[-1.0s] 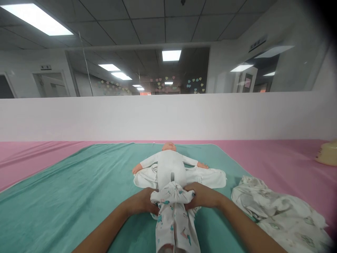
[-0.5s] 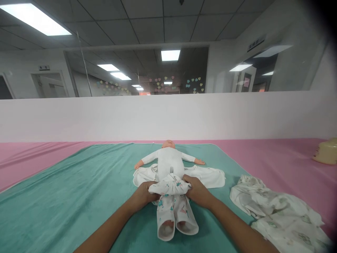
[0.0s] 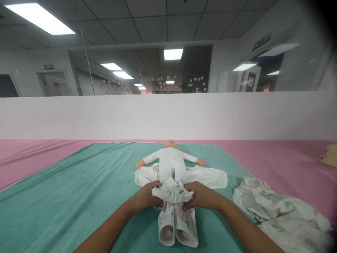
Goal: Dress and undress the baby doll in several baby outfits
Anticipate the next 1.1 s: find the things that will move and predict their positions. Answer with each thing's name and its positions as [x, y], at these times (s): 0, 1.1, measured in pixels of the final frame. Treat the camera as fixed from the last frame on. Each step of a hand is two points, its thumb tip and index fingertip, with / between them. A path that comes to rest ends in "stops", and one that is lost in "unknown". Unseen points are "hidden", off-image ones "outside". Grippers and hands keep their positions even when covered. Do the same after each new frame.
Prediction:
left hand: [165, 207]/[163, 194] [171, 236]/[167, 199]
right hand: [186, 211]/[182, 201] [184, 236]/[188, 211]

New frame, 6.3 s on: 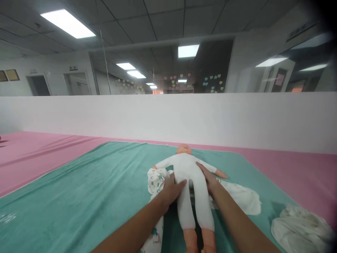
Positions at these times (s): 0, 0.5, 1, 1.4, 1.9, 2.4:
baby doll with white body: [189, 176] [147, 174] [105, 173] stops
baby pants with teal print: [156, 200] [156, 200] [156, 200] [156, 200] [148, 222] [158, 228]
white baby top: [232, 195] [232, 195] [232, 195] [232, 195] [197, 189] [198, 185]

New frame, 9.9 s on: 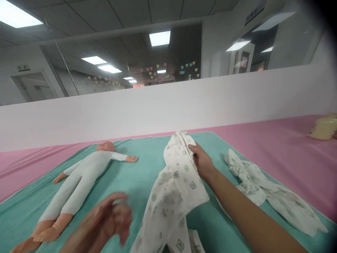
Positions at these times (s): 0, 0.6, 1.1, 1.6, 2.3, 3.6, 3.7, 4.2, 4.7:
baby shirt with green animal print: [174, 188] [165, 219] [153, 188] [138, 190] [171, 193] [159, 185] [165, 190] [159, 220] [156, 219]
right hand: [188, 148]/[181, 145] [163, 191]/[161, 177] [181, 164]/[178, 162] [184, 162]/[176, 156] [184, 158]/[179, 155] [189, 159]/[180, 157] [193, 159]/[179, 155] [160, 189]/[152, 174] [190, 183]/[177, 186]

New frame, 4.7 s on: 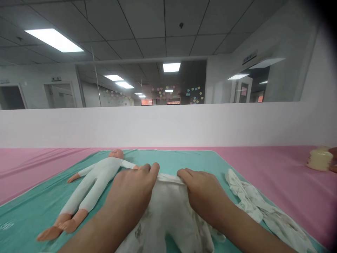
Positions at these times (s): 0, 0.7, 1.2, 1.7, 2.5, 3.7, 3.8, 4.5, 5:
baby shirt with green animal print: [168, 214] [170, 211] [178, 207] [171, 195] [173, 190] stops
left hand: [140, 185]/[148, 183] [147, 168]/[149, 168] [152, 177]/[153, 179] [156, 171]/[151, 173] [176, 185]/[176, 179] [180, 189]/[182, 185] stops
right hand: [197, 185]/[188, 186] [193, 183]/[193, 189] [200, 180]/[196, 180] [184, 169]/[186, 172] [198, 178]/[198, 180] [194, 177]/[197, 183] [192, 179]/[196, 184] [210, 175]/[218, 180] [215, 169]/[217, 172]

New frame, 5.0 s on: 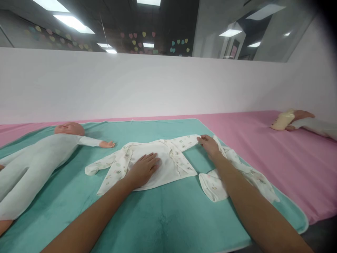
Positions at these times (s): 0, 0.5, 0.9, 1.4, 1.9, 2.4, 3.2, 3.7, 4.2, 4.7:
baby shirt with green animal print: [151, 163] [153, 164] [155, 163] [149, 163] [150, 164] [151, 163] [151, 164] [152, 164] [147, 164] [144, 165]
left hand: [158, 166]/[161, 159] [162, 158]/[163, 152] [165, 146]/[165, 147] [170, 154]/[173, 152] [173, 156]/[174, 156] [174, 168]/[174, 166] [184, 181]/[186, 171] [177, 184]/[182, 185] [102, 171]/[103, 160] [76, 164]/[89, 158]
right hand: [199, 138]/[200, 141] [180, 147]/[176, 140] [177, 148]/[174, 144] [194, 142]/[196, 141] [198, 140]/[197, 140] [184, 155]/[192, 160] [192, 159]/[202, 165] [181, 149]/[180, 151] [144, 177]/[142, 163] [127, 158]/[124, 150]

